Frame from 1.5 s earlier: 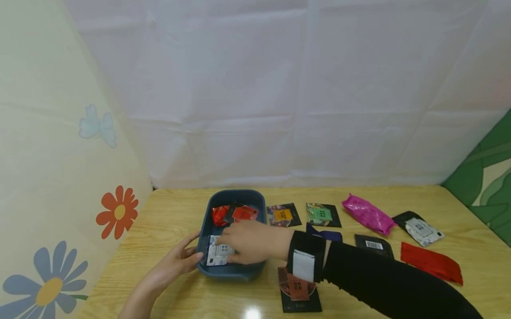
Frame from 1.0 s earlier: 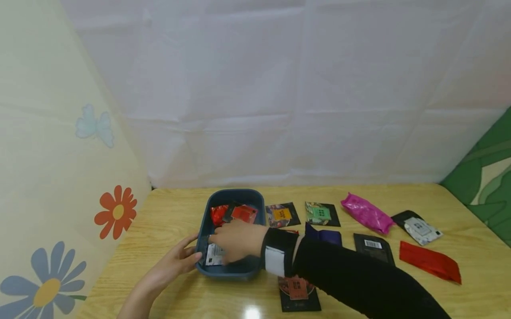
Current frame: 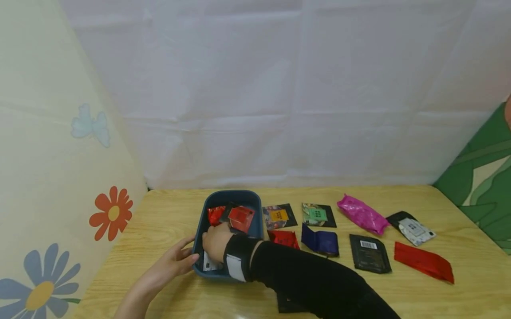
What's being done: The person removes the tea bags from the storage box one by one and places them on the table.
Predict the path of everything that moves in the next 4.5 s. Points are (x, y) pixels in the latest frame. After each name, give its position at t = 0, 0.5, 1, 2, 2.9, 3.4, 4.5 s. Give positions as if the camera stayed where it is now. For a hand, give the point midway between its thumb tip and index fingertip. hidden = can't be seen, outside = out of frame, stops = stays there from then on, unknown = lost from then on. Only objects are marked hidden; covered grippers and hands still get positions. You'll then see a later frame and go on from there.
white and black tea packet: (209, 260) (212, 257) (214, 240) (283, 232) (331, 263) (339, 283) (337, 287)
right hand: (224, 251) (222, 245) (229, 240) (295, 229) (343, 256) (354, 279) (372, 277)

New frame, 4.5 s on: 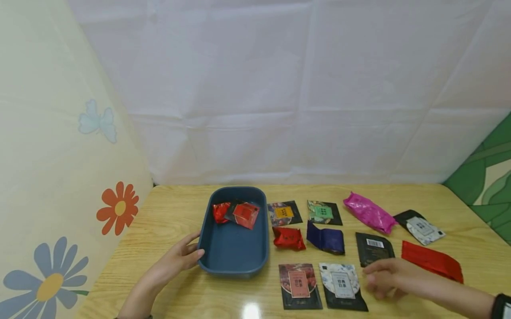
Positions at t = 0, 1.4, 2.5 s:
right hand: (378, 276) (311, 229) (237, 221)

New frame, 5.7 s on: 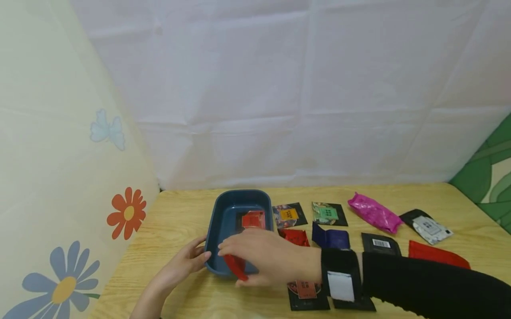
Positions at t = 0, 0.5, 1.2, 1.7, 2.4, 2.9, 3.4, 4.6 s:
puffy red foil tea packet: (236, 267) (261, 282) (314, 276) (352, 273) (392, 277) (391, 284) (388, 289) (401, 289)
right hand: (237, 270) (260, 282) (311, 277) (351, 278) (389, 282) (391, 291) (387, 295) (340, 231)

